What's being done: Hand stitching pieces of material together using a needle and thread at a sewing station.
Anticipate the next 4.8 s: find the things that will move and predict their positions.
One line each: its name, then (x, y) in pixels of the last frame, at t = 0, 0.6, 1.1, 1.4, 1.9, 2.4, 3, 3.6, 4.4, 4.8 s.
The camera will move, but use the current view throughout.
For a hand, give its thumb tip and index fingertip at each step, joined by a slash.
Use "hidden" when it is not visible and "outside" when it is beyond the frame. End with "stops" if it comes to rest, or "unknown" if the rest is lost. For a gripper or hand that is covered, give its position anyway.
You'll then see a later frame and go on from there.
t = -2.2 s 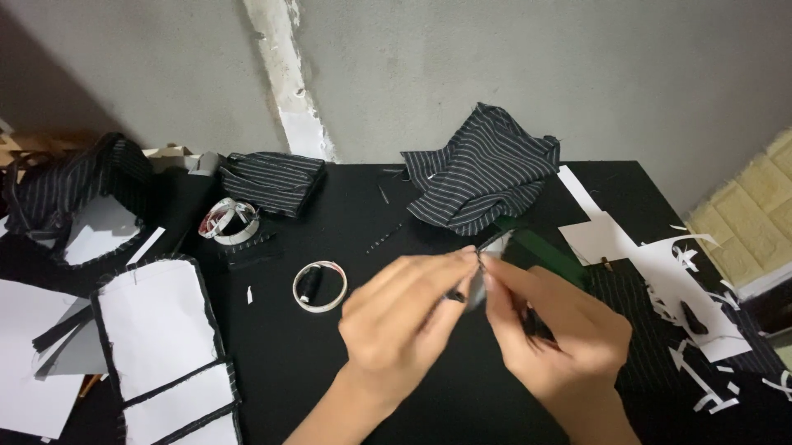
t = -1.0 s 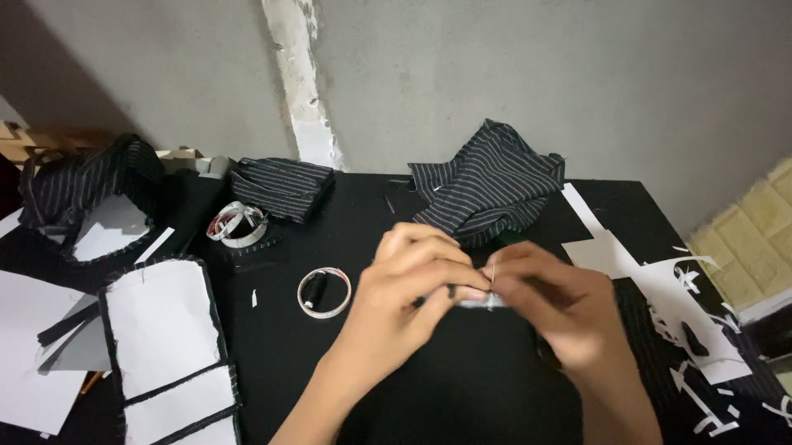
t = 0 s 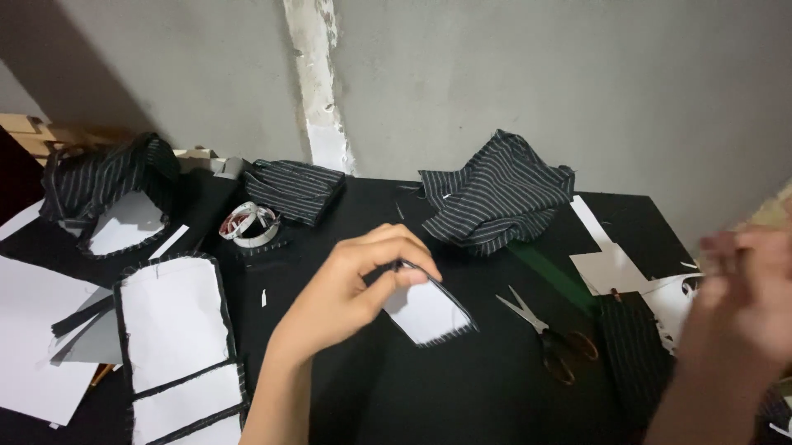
small white panel with pinstriped fabric edging: (427, 309) (469, 346) (452, 332) (447, 340) (464, 357) (463, 374) (475, 321) (497, 336) (477, 324) (471, 334)
sewing needle with dark thread: hidden (483, 322) (472, 317) (473, 327) (489, 328) (494, 343) (481, 278) (499, 280) (497, 286) (483, 274)
left hand: (425, 269)/(441, 278) (467, 305)/(472, 325) (464, 301)/(468, 321) (461, 301)/(471, 330) (477, 329)/(480, 331) (480, 331)/(488, 342) (472, 273)/(470, 273) (474, 280)/(487, 277) (449, 262)/(478, 270) (482, 277)/(483, 282)
right hand: (753, 249)/(744, 247) (505, 299)/(492, 313) (512, 286)/(481, 308) (496, 299)/(483, 317) (506, 307)/(495, 314) (505, 307)/(500, 298) (555, 281)/(560, 234) (526, 280)/(532, 256) (516, 284)/(525, 258) (496, 282)/(495, 279)

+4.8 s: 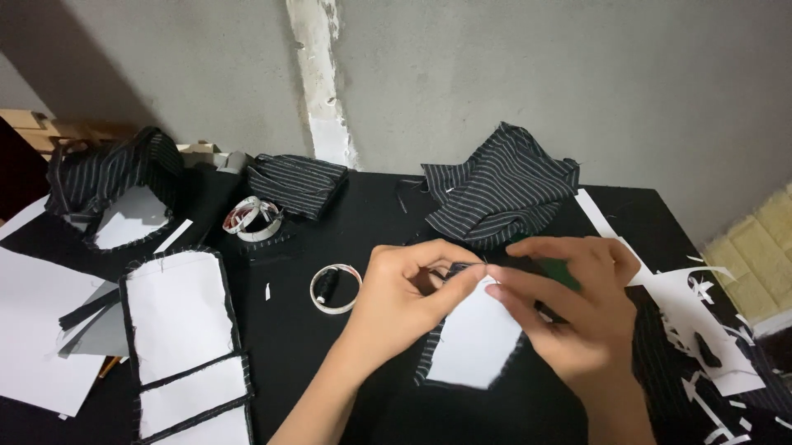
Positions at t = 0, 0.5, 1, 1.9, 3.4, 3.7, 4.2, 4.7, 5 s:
small white panel with pinstriped fabric edging: (474, 329) (342, 223) (486, 309) (490, 312) (504, 256) (501, 313) (369, 191) (486, 327) (453, 273)
sewing needle with dark thread: (486, 268) (489, 274) (491, 281) (497, 283) (497, 269) (502, 262) (369, 190) (505, 290) (457, 238)
left hand: (485, 272)/(486, 277) (318, 190)/(319, 190) (464, 260)/(463, 248) (482, 273)/(481, 261) (477, 267)/(487, 262) (503, 288)/(510, 277) (346, 191)/(343, 190) (492, 297)/(493, 295) (441, 244)/(448, 246)
right hand: (499, 276)/(498, 274) outside (510, 295)/(512, 290) (519, 296)/(518, 286) (513, 285)/(503, 297) (519, 279)/(515, 288) (564, 289)/(522, 263) (557, 257)/(522, 246) (660, 233)/(603, 224)

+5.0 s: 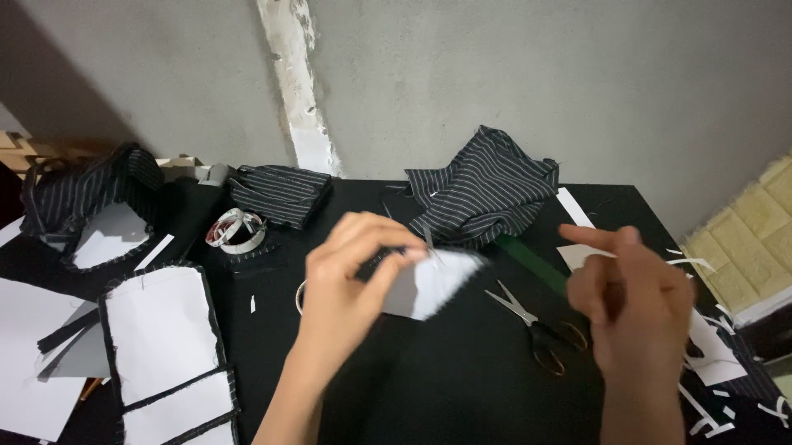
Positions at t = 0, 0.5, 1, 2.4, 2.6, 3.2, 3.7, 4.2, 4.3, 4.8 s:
small white panel with pinstriped fabric edging: (428, 279) (462, 327) (464, 329) (420, 318) (439, 343) (451, 374) (452, 380) (435, 357) stops
sewing needle with dark thread: (431, 245) (477, 287) (482, 308) hidden hidden (463, 339) (458, 342) (455, 334) (456, 327) (463, 325)
left hand: (415, 251)/(422, 253) (463, 292)/(468, 296) (469, 295)/(479, 290) (403, 265)/(416, 275) (422, 283)/(437, 302) (441, 315)/(454, 338) (440, 316)/(453, 340) (444, 311)/(453, 331) (438, 302)/(450, 326) (437, 297)/(456, 322)
right hand: (627, 232)/(574, 224) (499, 284)/(479, 281) (493, 285)/(487, 293) (738, 239)/(738, 253) (594, 267)/(592, 266) (494, 310)/(473, 329) (492, 311)/(468, 334) (485, 315)/(471, 334) (484, 311)/(472, 331) (488, 303)/(476, 330)

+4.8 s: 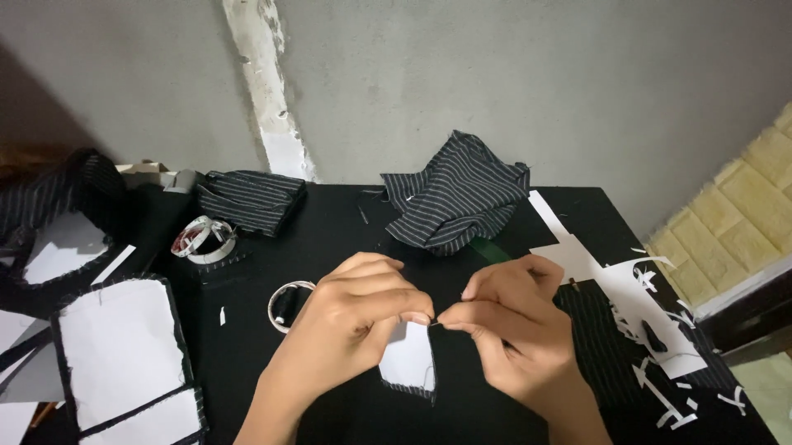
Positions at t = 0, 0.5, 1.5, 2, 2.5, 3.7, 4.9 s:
small white panel with pinstriped fabric edging: (408, 354) (438, 363) (430, 327) (320, 240) (425, 276) (451, 309) (371, 257)
sewing needle with dark thread: (434, 324) (451, 321) (430, 288) (448, 291) (465, 294) (450, 279) hidden
left hand: (409, 297)/(428, 321) (440, 335)/(435, 331) (422, 281)/(420, 288) (285, 216)/(288, 221) (393, 253)/(392, 244) (439, 297)/(442, 283) (348, 228)/(354, 224)
right hand: (459, 301)/(447, 328) (468, 298)/(447, 301) (459, 282)/(449, 279) (727, 268)/(716, 275) (507, 284)/(501, 275) (463, 288)/(463, 281) (489, 303)/(441, 269)

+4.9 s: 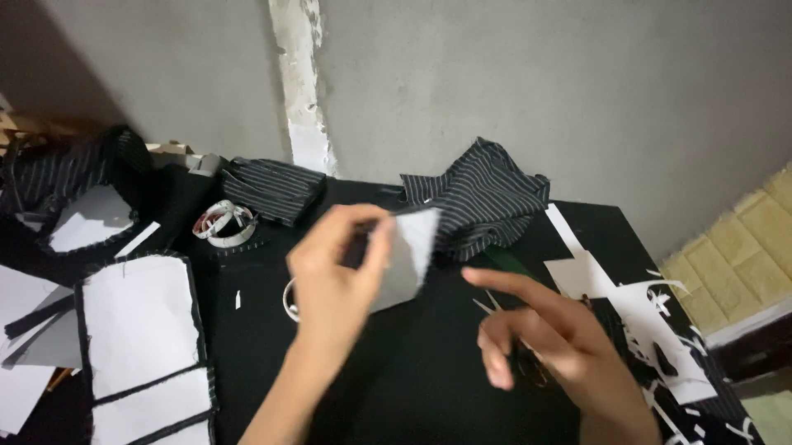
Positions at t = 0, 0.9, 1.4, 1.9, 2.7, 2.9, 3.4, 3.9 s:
small white panel with pinstriped fabric edging: (403, 257) (462, 334) (444, 329) (395, 306) (443, 369) (443, 367) stops
sewing needle with dark thread: hidden (472, 304) hidden hidden (456, 334) (456, 337) (455, 335) (460, 341)
left hand: (383, 226)/(390, 223) (470, 317)/(472, 292) (440, 286)/(446, 284) (395, 255)/(404, 260) (448, 319)/(451, 340) (444, 315)/(452, 334) (447, 315)/(449, 336) (451, 314)/(457, 339)
right hand: (520, 312)/(471, 275) (482, 293)/(481, 301) (561, 262)/(557, 243) (781, 277)/(779, 275) (477, 319)/(466, 334) (474, 322)/(467, 330) (478, 316)/(462, 329) (489, 319)/(473, 343)

